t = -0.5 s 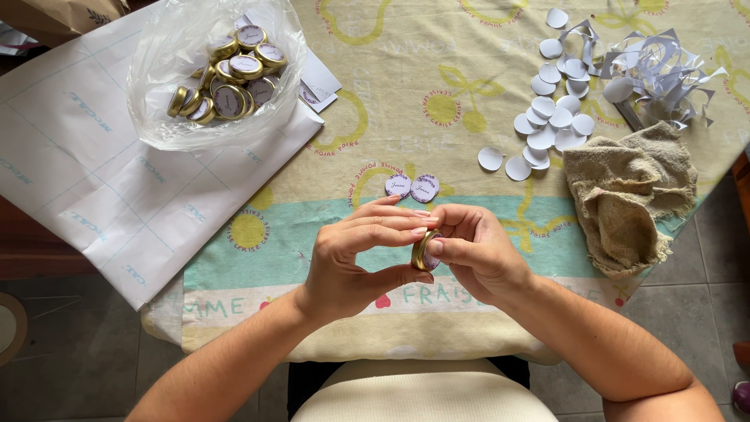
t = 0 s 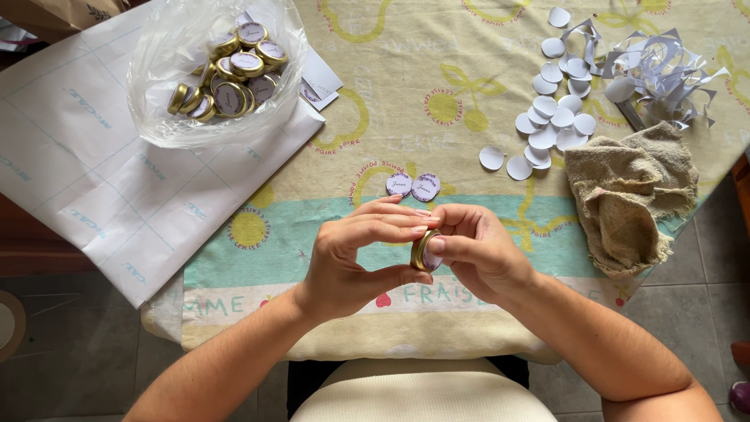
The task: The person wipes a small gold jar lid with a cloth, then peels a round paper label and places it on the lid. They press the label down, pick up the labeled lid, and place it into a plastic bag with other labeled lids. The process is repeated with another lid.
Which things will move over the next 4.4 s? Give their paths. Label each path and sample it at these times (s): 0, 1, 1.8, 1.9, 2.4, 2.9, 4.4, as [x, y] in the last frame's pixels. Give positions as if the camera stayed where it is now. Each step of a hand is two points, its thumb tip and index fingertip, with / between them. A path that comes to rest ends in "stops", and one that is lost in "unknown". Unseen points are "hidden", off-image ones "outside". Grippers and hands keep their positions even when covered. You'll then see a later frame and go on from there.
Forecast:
gold jar lid with round label: [427, 251] [427, 242] [426, 243] [423, 233] [420, 235] [431, 243] [343, 185]
left hand: [432, 280]/[425, 235] [434, 271]/[433, 219] [432, 262]/[430, 218] [427, 259]/[422, 212] [427, 262]/[420, 214] [433, 268]/[428, 224] [359, 213]/[323, 158]
right hand: [429, 243]/[424, 231] [426, 246]/[421, 250] [432, 222]/[421, 237] [437, 218]/[423, 237] [429, 234]/[414, 237] [422, 245]/[434, 252] [531, 160]/[449, 156]

